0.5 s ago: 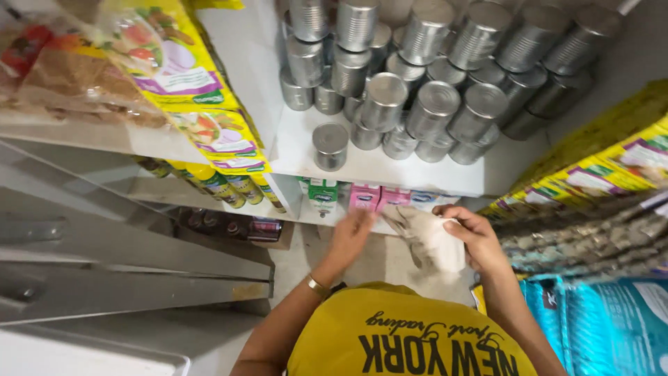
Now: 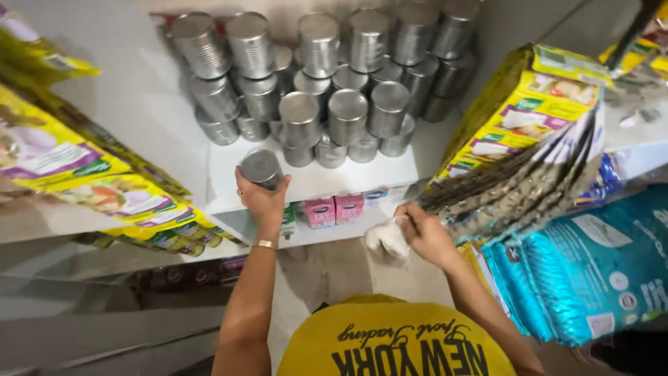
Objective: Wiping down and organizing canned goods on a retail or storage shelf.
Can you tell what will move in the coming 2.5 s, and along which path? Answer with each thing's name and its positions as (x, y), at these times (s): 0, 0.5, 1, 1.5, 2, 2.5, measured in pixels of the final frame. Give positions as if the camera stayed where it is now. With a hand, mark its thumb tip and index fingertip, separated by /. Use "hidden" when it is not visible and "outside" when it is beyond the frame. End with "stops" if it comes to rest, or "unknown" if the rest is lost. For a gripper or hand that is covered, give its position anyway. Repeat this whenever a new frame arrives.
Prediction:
unlabeled silver tin can: (261, 171) (322, 207) (358, 227) (363, 223) (344, 208) (331, 199)
off-white cleaning cloth: (387, 239) (361, 206) (378, 214) (392, 222) (359, 255) (363, 247)
left hand: (291, 179)/(237, 166) (346, 224)/(319, 198) (363, 235)/(352, 206) (369, 241)/(351, 210) (363, 230)/(320, 195) (349, 218)/(305, 190)
right hand: (399, 220)/(399, 217) (382, 217)/(379, 205) (383, 213)/(370, 184) (378, 201)/(359, 188) (360, 219)/(350, 208) (370, 230)/(358, 220)

